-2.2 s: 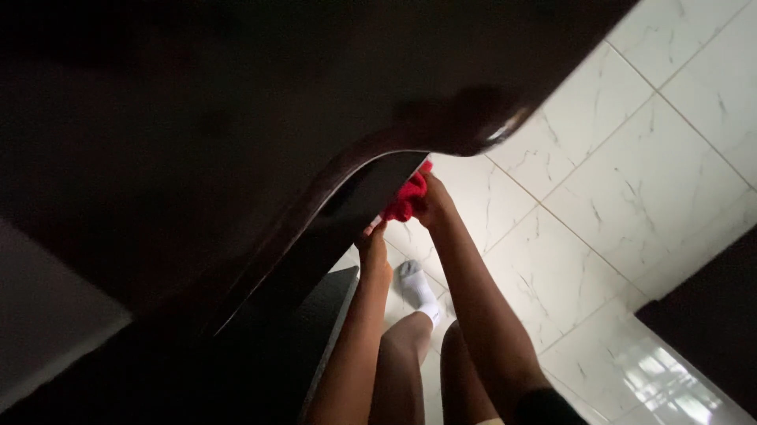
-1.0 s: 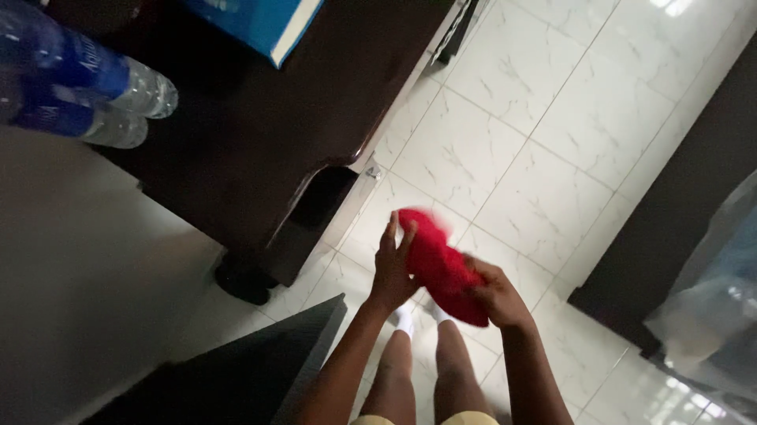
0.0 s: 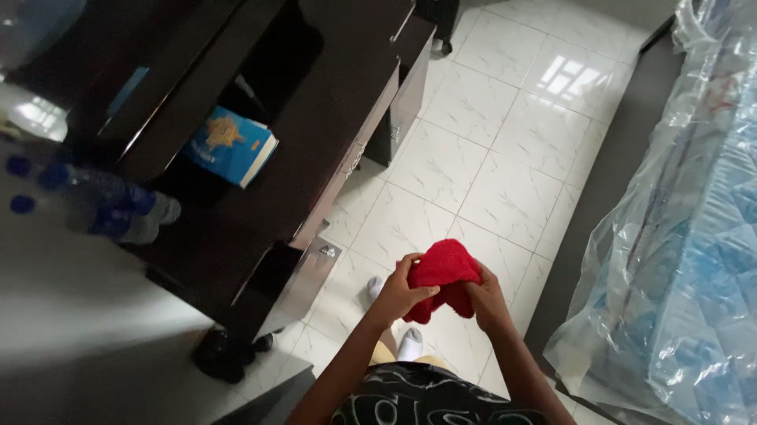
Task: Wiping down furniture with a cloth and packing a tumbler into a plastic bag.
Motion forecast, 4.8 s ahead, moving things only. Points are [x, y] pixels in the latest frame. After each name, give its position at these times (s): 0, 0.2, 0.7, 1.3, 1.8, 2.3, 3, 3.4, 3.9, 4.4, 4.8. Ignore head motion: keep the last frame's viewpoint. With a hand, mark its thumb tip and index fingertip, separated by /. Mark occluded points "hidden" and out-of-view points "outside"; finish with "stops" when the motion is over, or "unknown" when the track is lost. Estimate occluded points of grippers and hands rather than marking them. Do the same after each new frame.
red cloth: [444, 277] [447, 239] [413, 145] [412, 69] [396, 36] [404, 18] [377, 12] stops
left hand: [437, 287]/[425, 256] [435, 257]/[417, 215] [388, 154]/[380, 135] [409, 86]/[404, 76] [390, 62]/[379, 62] [386, 50]/[376, 49] [386, 37]/[374, 42] [377, 50]/[359, 58] [406, 66]/[403, 66] [468, 102]/[471, 103] [557, 143]/[560, 144]
right hand: [460, 281]/[454, 257] [464, 247]/[465, 227] [442, 152]/[435, 133] [411, 59]/[437, 51] [390, 52]/[386, 28] [401, 13]/outside [386, 4]/outside [404, 16]/outside [426, 63]/[432, 52] [489, 115]/[492, 113] [574, 165]/[577, 164]

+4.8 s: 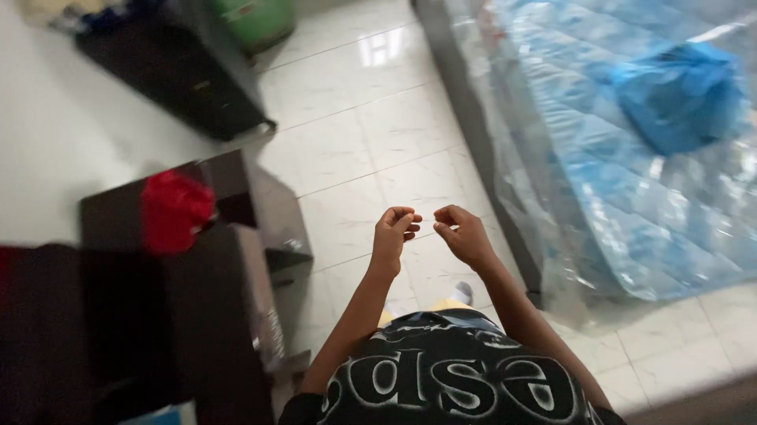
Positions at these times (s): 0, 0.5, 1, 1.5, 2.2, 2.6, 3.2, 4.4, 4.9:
blue plastic bag: [680, 97] [680, 97] [680, 97] [680, 97] [679, 91] [642, 127] [636, 135] [630, 139] [655, 127]
left hand: [410, 216]/[413, 213] [533, 170]/[546, 175] [606, 130]/[610, 135] [666, 79]/[664, 80] [701, 72]/[714, 64] [677, 100]/[687, 95] [663, 114]/[667, 113] [643, 123]/[657, 122] [682, 106]/[705, 91]
right hand: [437, 224]/[438, 216] [536, 227]/[547, 188] [599, 167]/[604, 164] [706, 94]/[711, 85] [687, 100]/[696, 97] [673, 126]/[671, 125] [659, 133]/[659, 136] [651, 145]/[669, 137] [682, 138]/[699, 136]

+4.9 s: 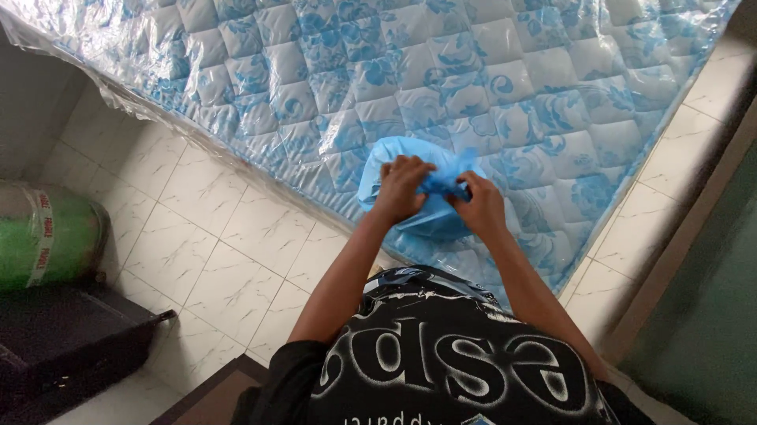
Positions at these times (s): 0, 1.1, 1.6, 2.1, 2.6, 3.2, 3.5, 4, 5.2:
blue plastic bag: [428, 187] [427, 184] [424, 187] [406, 190] [406, 179] [393, 200] [382, 196] [382, 167] [382, 167]
white tumbler: hidden hidden [425, 186] [411, 189] [451, 193] [445, 186] [444, 197] [446, 195] [453, 190]
black tumbler lid: hidden hidden [377, 180] [407, 180] [448, 181] [389, 161] [380, 164] [417, 179] [420, 189]
left hand: [423, 191]/[428, 170] [393, 159]/[406, 151] [372, 186]/[381, 164] [366, 202]/[372, 176] [358, 170]/[340, 144] [417, 189]/[383, 116] [399, 196]/[397, 127] [415, 229]/[404, 127] [398, 156]/[390, 153]
right hand: [452, 195]/[463, 184] [424, 170]/[414, 163] [446, 216]/[449, 197] [413, 214]/[410, 166] [441, 232]/[464, 163] [416, 212]/[439, 151] [413, 222]/[432, 151] [417, 230]/[450, 151] [422, 219]/[461, 155]

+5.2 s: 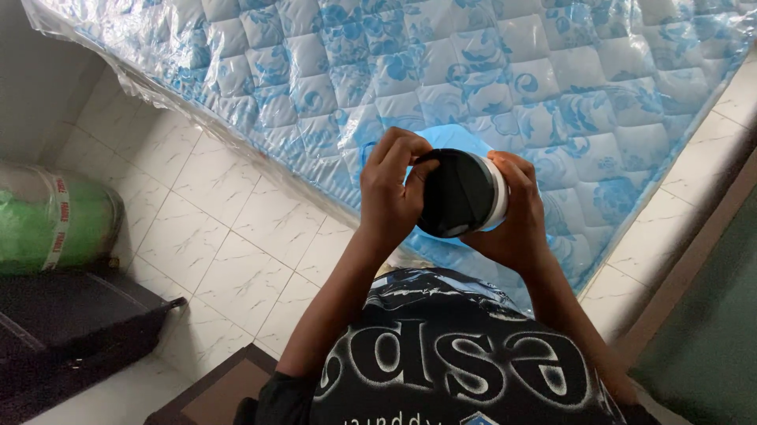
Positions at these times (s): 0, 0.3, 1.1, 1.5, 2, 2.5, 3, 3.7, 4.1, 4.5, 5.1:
white tumbler: [487, 195] [485, 204] [487, 210] [486, 205] [480, 193] [503, 166] [487, 190] [488, 202] [493, 199] [495, 201] [494, 187]
black tumbler lid: [453, 192] [463, 197] [485, 202] [493, 194] [472, 166] [550, 71] [491, 100] [480, 116] [485, 123] stops
left hand: [433, 158]/[426, 155] [433, 167]/[427, 160] [487, 264]/[475, 158] [500, 265]/[470, 154] [495, 226]/[428, 135] [445, 187]/[442, 156] [464, 127]/[447, 66] [452, 109]/[462, 114] [460, 135]/[459, 133] [457, 145]/[456, 139] [487, 164]/[466, 153]
right hand: [450, 222]/[498, 160] [451, 241]/[494, 165] [469, 241]/[501, 156] [470, 241]/[489, 176] [454, 201]/[522, 150] [538, 157]/[512, 132] [504, 179]/[486, 140] [504, 192]/[490, 145] [487, 210]/[497, 136] [485, 211]/[502, 135] [466, 209]/[518, 129]

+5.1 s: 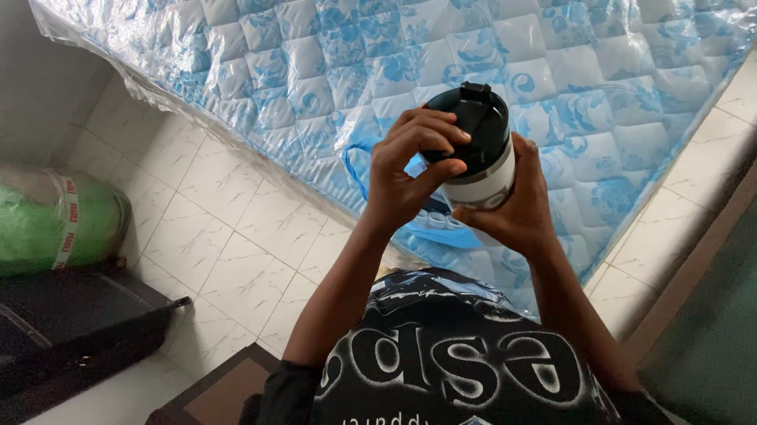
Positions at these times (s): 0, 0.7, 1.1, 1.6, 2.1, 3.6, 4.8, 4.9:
blue plastic bag: [432, 210] [432, 210] [432, 210] [432, 210] [432, 210] [432, 210] [412, 193] [410, 192]
white tumbler: [480, 189] [503, 205] [492, 201] [486, 188] [461, 198] [465, 188] [452, 215] [454, 217]
black tumbler lid: [464, 129] [478, 154] [478, 167] [454, 156] [430, 159] [452, 132] hidden hidden
left hand: [467, 166]/[446, 155] [451, 209]/[432, 191] [467, 224]/[443, 207] [460, 196]/[455, 136] [423, 213]/[453, 134] [452, 180]/[442, 82] [381, 280]/[412, 218] [379, 282]/[413, 219]
right hand: [453, 210]/[502, 131] [471, 214]/[528, 154] [461, 215]/[515, 138] [447, 210]/[501, 139] [445, 239]/[461, 148] [475, 214]/[468, 123] [449, 207]/[452, 198] [434, 213]/[433, 214]

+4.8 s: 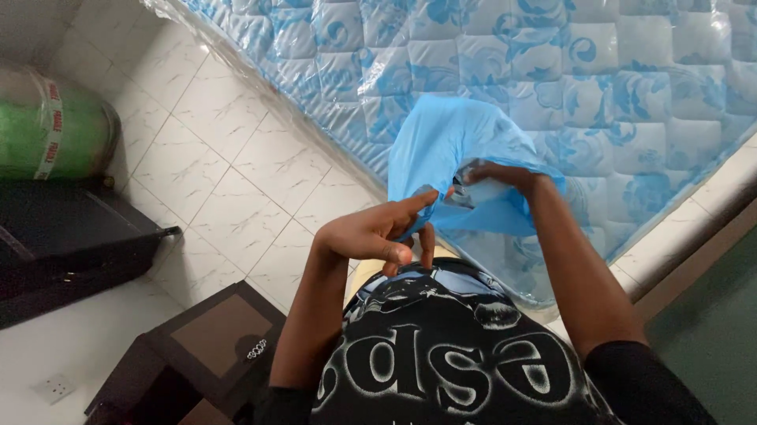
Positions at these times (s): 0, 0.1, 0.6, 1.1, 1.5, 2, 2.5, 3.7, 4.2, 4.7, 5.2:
blue plastic bag: [464, 163] [463, 161] [476, 165] [495, 180] [520, 180] [524, 185] [478, 186] [480, 168] [477, 172] [482, 167] [472, 171]
white tumbler: [471, 187] [475, 190] [452, 165] [481, 172] [500, 177] [507, 184] [487, 189] hidden hidden hidden hidden
black tumbler lid: hidden hidden [420, 152] [426, 154] [440, 170] [447, 178] hidden hidden hidden hidden hidden
left hand: [409, 254]/[446, 189] [406, 257]/[447, 190] [349, 188]/[417, 134] [356, 139]/[414, 78] [382, 170]/[420, 133] [428, 205]/[447, 152] [491, 221]/[500, 163] [452, 137]/[449, 132] [447, 162]/[450, 150] [446, 147]/[454, 128] [455, 142]/[461, 134]
right hand: [470, 178]/[473, 168] [455, 183]/[453, 182] [452, 196]/[463, 144] [571, 253]/[576, 242] [626, 234]/[632, 234] [639, 200]/[649, 174] [524, 209]/[512, 216] [517, 162]/[518, 160] [523, 166]/[519, 160] [517, 161]/[517, 161] [495, 162]/[490, 147]

